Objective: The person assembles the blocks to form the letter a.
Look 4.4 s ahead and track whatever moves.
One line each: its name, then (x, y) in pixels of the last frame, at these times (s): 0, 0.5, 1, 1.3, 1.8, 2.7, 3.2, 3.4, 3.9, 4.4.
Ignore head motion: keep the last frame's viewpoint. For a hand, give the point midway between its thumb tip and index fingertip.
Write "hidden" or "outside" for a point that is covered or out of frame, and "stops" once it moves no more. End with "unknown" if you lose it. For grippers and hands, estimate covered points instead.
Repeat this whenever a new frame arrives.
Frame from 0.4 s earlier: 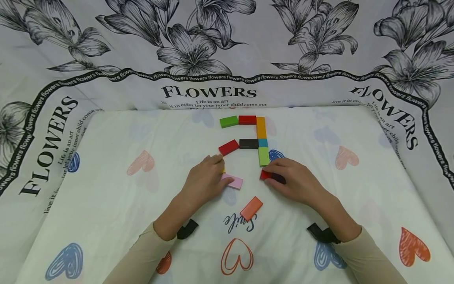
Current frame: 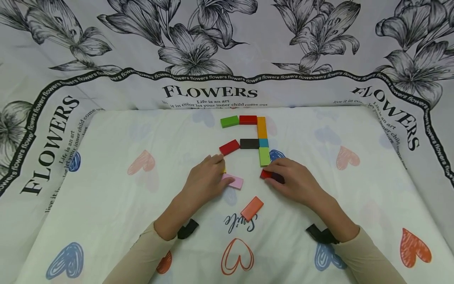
right hand: (260, 178) (261, 176) (263, 176) (265, 176) (266, 175) (269, 176) (259, 184) (252, 192) (244, 214) (244, 215)

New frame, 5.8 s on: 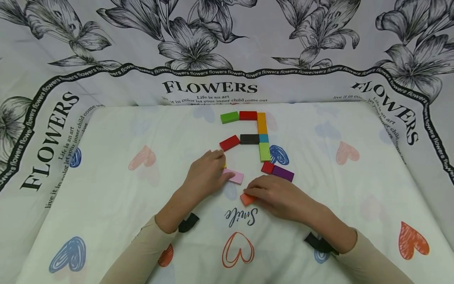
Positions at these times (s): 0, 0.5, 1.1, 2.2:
coral orange rectangular block: (248, 198) (251, 196) (253, 189) (251, 179)
right hand: (244, 201) (249, 198) (253, 189) (250, 179)

